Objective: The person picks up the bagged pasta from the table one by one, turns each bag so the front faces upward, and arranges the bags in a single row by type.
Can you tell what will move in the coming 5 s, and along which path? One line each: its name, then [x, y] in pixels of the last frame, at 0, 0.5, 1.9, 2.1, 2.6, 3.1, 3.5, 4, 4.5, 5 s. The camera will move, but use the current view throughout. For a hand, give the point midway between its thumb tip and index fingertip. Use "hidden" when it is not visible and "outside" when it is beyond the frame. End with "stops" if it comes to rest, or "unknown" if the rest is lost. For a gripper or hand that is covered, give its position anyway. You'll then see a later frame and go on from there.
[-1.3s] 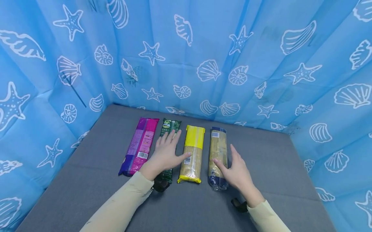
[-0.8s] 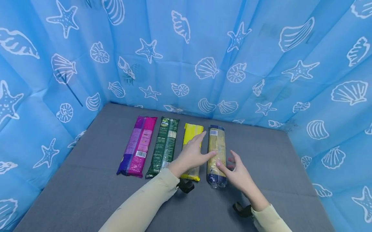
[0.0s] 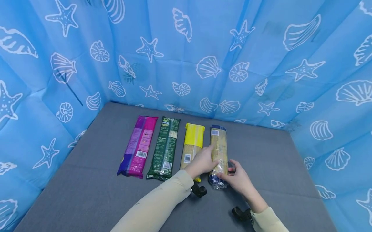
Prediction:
blue and clear spaghetti bag: [219, 155] [219, 156] [220, 147] [217, 143] [207, 146] [205, 148] [206, 152] [208, 155] [211, 158] [220, 157]
left hand: [221, 152] [220, 155] [220, 143] [217, 137] [209, 137] [207, 138] [208, 140] [210, 142] [211, 145] [217, 152]
right hand: [228, 166] [226, 168] [227, 160] [227, 159] [217, 166] [214, 168] [222, 161] [220, 164] [222, 166] [230, 164]

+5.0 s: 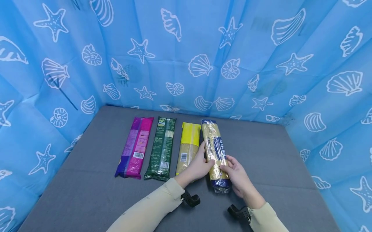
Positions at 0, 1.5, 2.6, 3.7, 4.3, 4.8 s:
blue and clear spaghetti bag: [216, 154] [227, 142] stops
left hand: [213, 149] [228, 159] [189, 141] [192, 147] [192, 146] [195, 145]
right hand: [226, 160] [236, 146] [214, 147] [197, 161] [198, 161] [203, 158]

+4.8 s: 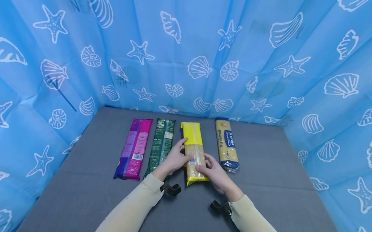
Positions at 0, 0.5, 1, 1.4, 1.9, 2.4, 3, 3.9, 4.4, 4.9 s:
yellow spaghetti bag: [194, 152] [197, 151] [200, 141] [191, 147] [189, 149] [187, 149] [188, 153] [200, 146] [205, 141] [204, 139]
left hand: [194, 146] [197, 146] [197, 140] [192, 141] [189, 141] [186, 140] [188, 141] [197, 146] [204, 155] [203, 153]
right hand: [203, 159] [204, 159] [209, 152] [205, 159] [202, 162] [197, 166] [202, 164] [211, 156] [213, 149] [212, 147]

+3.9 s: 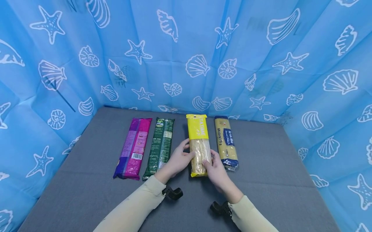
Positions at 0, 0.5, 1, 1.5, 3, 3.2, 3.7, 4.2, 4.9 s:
yellow spaghetti bag: [199, 144] [204, 140] stops
left hand: [196, 145] [203, 153] [202, 151] [202, 152] [165, 138] stops
right hand: [210, 154] [212, 148] [211, 146] [212, 146] [181, 154] [176, 157] [169, 160] [169, 160] [171, 156]

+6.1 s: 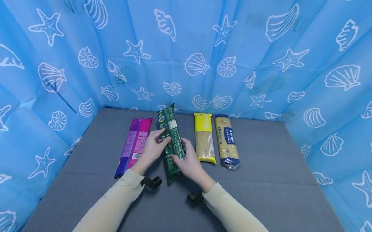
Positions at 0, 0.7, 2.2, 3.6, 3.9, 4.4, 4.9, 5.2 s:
green and red spaghetti bag: [171, 142] [166, 134] [170, 153] [177, 136] stops
left hand: [171, 132] [168, 130] [173, 136] [176, 149] [175, 150] [175, 151] [163, 148] [151, 144]
right hand: [180, 145] [174, 152] [177, 166] [186, 144] [185, 147] [184, 147] [174, 147] [165, 151]

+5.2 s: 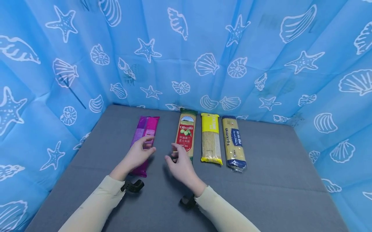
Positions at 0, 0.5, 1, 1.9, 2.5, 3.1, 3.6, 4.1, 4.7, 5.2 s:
pink and purple spaghetti bag: [142, 146] [142, 146] [142, 146] [147, 147] [147, 146] [156, 143] [160, 139] [164, 131] stops
left hand: [158, 142] [143, 141] [142, 144] [148, 132] [145, 127] [153, 123] [157, 124] [161, 120] [163, 121] [161, 126]
right hand: [172, 150] [160, 154] [158, 156] [155, 162] [155, 161] [160, 158] [167, 154] [174, 149] [175, 149] [174, 152]

